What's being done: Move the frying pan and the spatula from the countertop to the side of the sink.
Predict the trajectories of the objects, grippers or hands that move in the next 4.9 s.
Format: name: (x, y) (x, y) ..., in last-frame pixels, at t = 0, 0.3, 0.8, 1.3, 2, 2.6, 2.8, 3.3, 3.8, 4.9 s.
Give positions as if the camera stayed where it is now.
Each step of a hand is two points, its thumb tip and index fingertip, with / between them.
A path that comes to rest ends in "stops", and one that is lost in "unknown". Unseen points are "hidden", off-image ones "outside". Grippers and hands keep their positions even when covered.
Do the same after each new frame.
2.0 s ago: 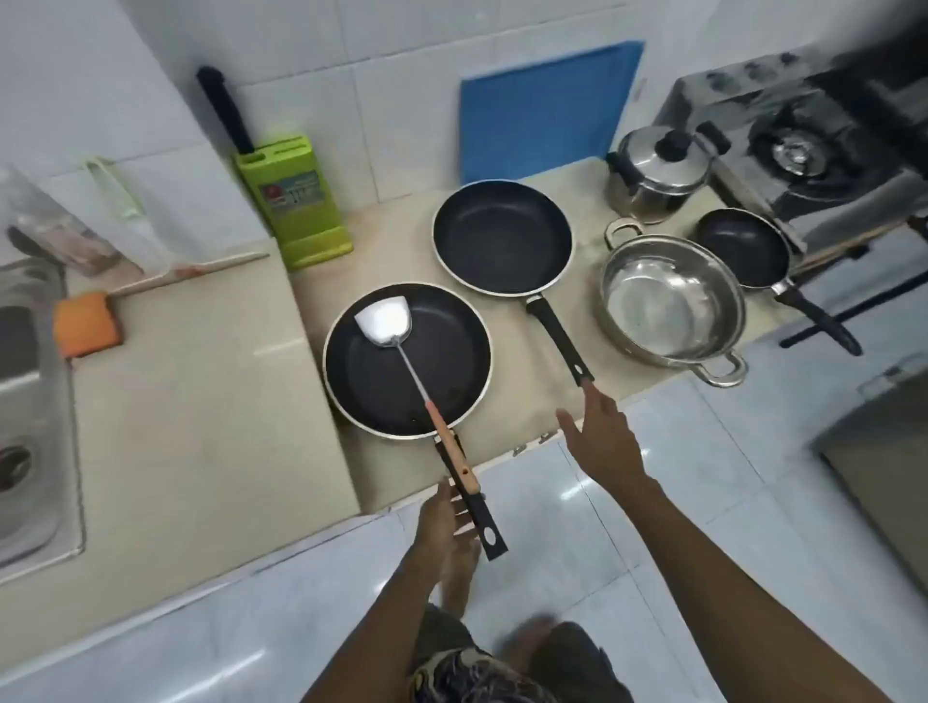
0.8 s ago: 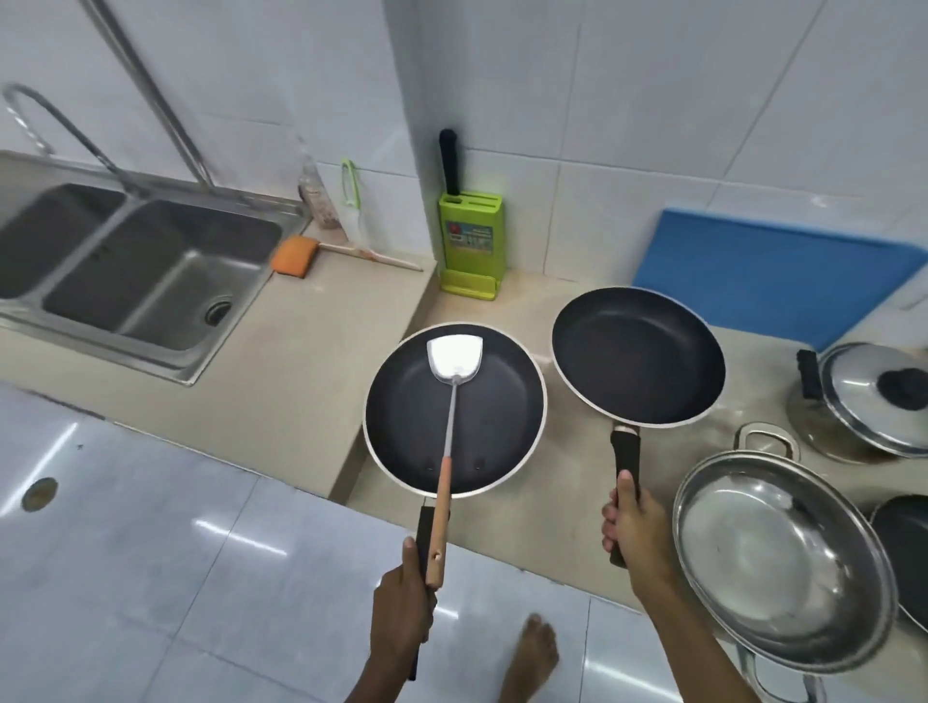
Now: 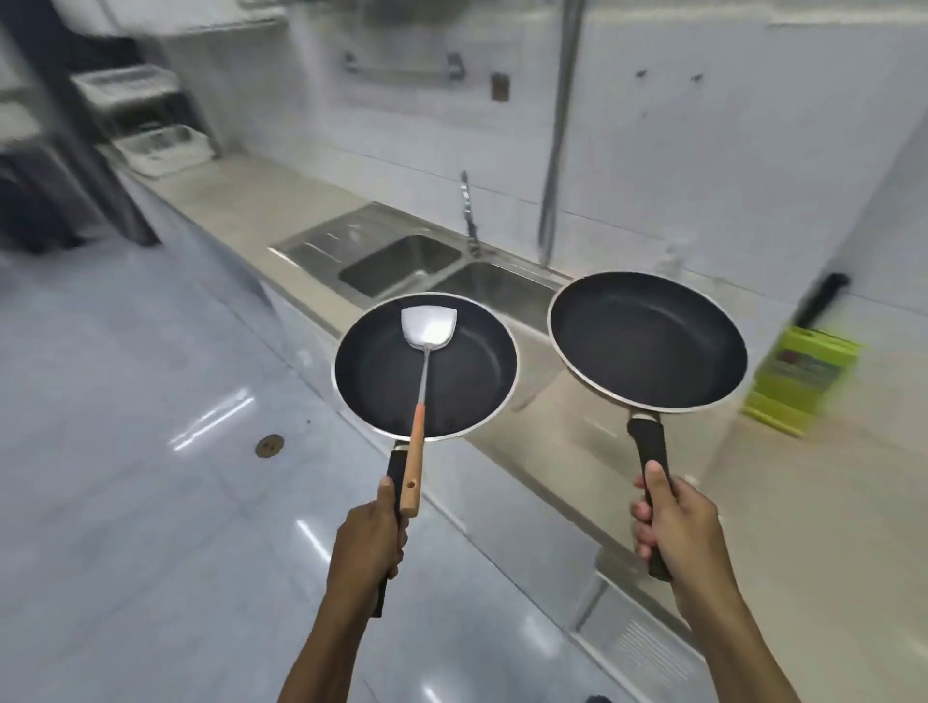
large black frying pan: (426, 367) (301, 341) (188, 276) (168, 223) (240, 190) (285, 197) (289, 199) (300, 202) (306, 205) (323, 198)
metal spatula with wooden handle: (420, 404) (278, 354) (164, 255) (129, 192) (195, 154) (221, 153) (223, 152) (230, 151) (232, 148) (225, 153)
large black frying pan: (647, 342) (463, 286) (311, 212) (253, 176) (269, 164) (272, 173) (274, 173) (286, 175) (294, 178) (299, 184)
left hand: (382, 475)/(405, 530) (258, 423)/(285, 460) (161, 319)/(186, 340) (127, 240)/(141, 257) (188, 187)/(193, 202) (216, 182)/(210, 194) (220, 182)/(213, 193) (228, 181)/(222, 193) (233, 181)/(226, 192) (191, 190)/(186, 207)
right hand: (649, 466)/(631, 490) (471, 375)/(464, 399) (317, 262)/(315, 280) (246, 213)/(243, 228) (246, 189)/(242, 199) (237, 197)/(233, 205) (238, 195)/(235, 204) (248, 194)/(246, 203) (253, 195)/(250, 202) (214, 210)/(212, 216)

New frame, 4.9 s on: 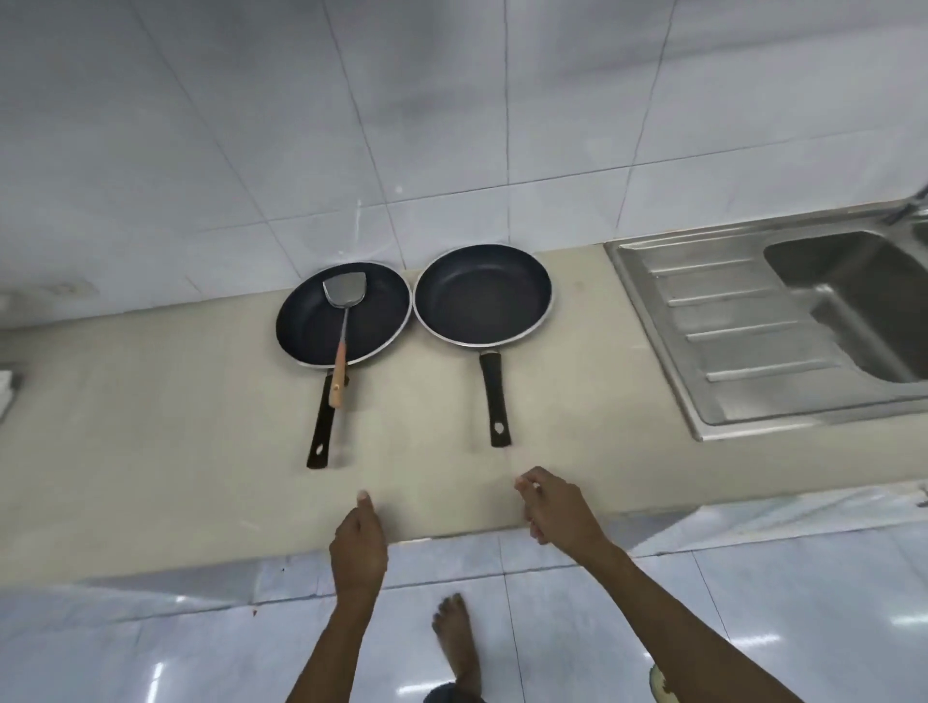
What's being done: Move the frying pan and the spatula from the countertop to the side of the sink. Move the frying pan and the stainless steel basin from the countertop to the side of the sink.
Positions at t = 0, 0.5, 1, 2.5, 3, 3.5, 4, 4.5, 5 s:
left hand: (361, 492)/(384, 541) outside/(881, 591) outside outside outside outside outside outside outside
right hand: (522, 479)/(521, 495) outside outside outside outside outside outside outside outside

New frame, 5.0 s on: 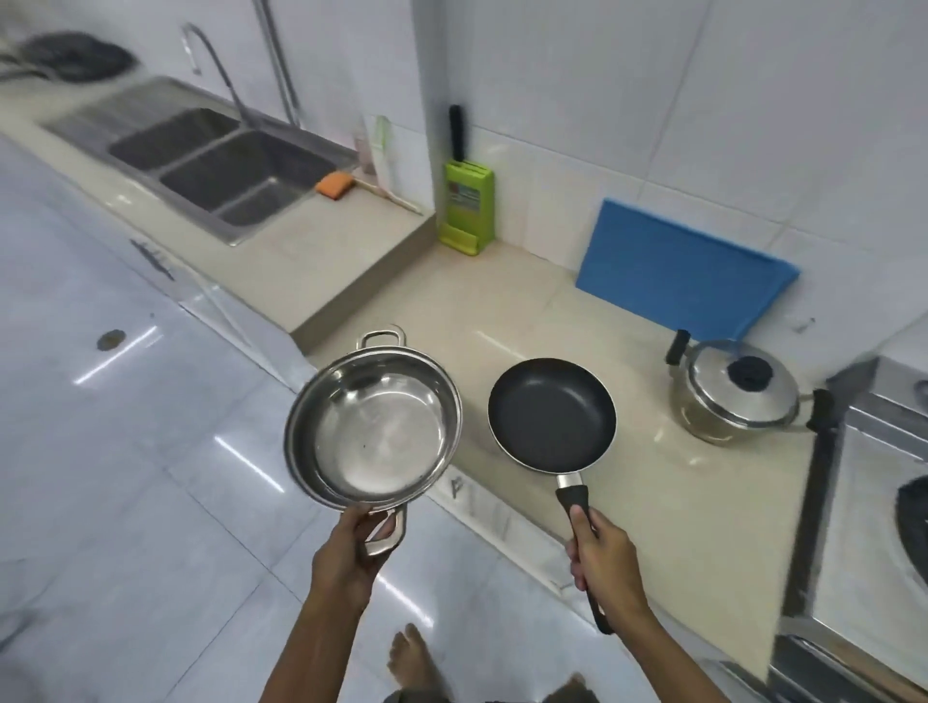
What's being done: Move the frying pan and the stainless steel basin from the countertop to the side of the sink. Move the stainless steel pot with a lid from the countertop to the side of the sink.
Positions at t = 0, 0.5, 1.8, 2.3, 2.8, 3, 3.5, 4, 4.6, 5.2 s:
two-handled stainless steel basin: (373, 428) (51, 397) outside (3, 76) (60, 53) (71, 54) (81, 55) (84, 54) (79, 50) (74, 48)
small black frying pan: (551, 416) (277, 307) (74, 124) (118, 95) (150, 92) (148, 93) (155, 93) (165, 93) (168, 92) (155, 83)
left hand: (375, 510)/(380, 509) (75, 468)/(87, 467) outside outside/(1, 112) (40, 71)/(47, 79) (49, 69)/(57, 78) (63, 71)/(69, 81) (68, 73)/(75, 83) (65, 69)/(72, 79) (53, 81)/(61, 89)
right hand: (574, 517)/(564, 537) (281, 381)/(275, 403) (50, 141)/(46, 155) (82, 104)/(77, 116) (108, 100)/(97, 104) (103, 99)/(94, 104) (111, 99)/(103, 105) (121, 99)/(117, 106) (122, 96)/(124, 104) (99, 107)/(103, 114)

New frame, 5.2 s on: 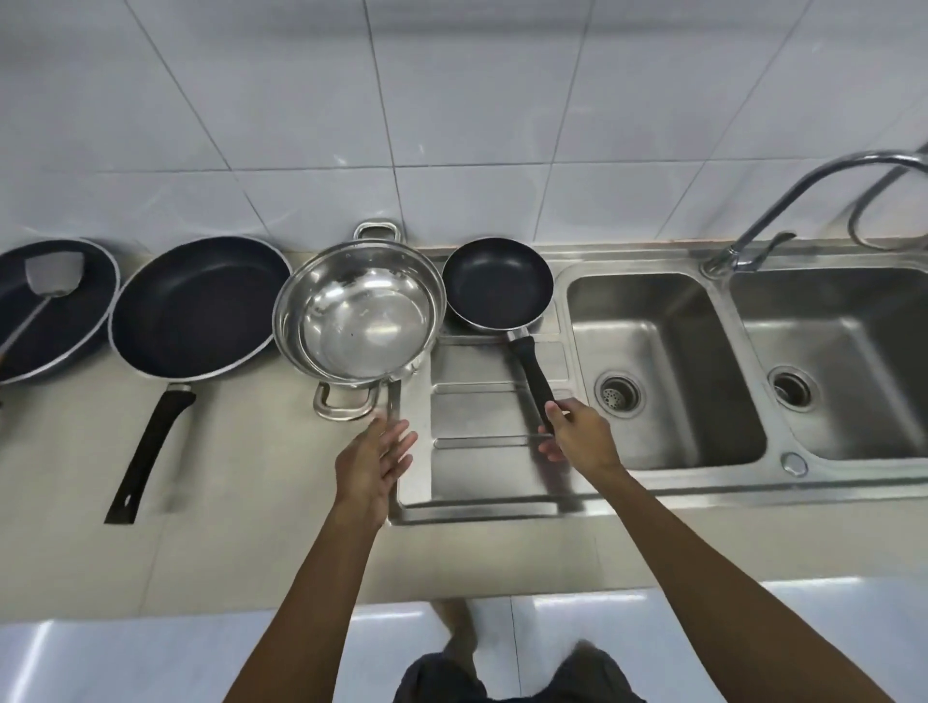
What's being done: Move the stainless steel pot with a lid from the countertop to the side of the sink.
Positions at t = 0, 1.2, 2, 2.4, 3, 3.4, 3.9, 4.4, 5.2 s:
left hand: (388, 417)/(397, 421) outside outside outside outside outside outside outside outside
right hand: (550, 405)/(546, 412) outside outside outside outside outside outside outside outside

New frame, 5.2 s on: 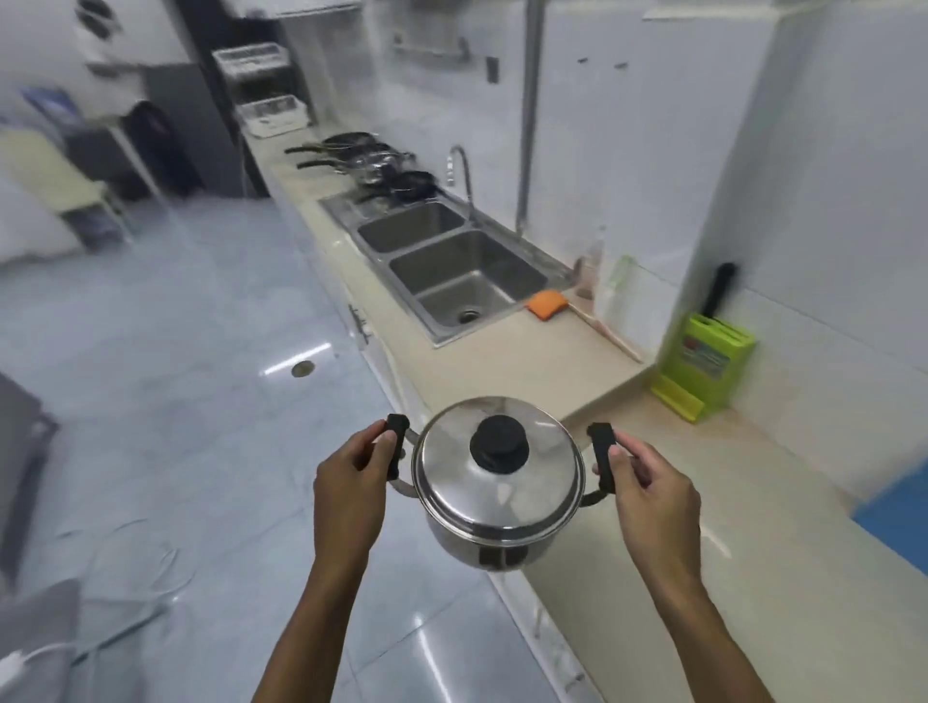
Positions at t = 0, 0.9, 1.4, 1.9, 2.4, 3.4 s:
stainless steel pot with lid: (499, 478) (285, 271) (269, 220) (302, 195) (338, 185) (347, 188)
left hand: (387, 435)/(394, 421) (209, 249)/(211, 237) (211, 195)/(218, 193) (265, 169)/(270, 170) (315, 159)/(320, 160) (325, 160)/(332, 161)
right hand: (616, 453)/(608, 433) (330, 232)/(334, 230) (299, 188)/(301, 187) (322, 173)/(327, 175) (344, 172)/(352, 173) (351, 179)/(360, 180)

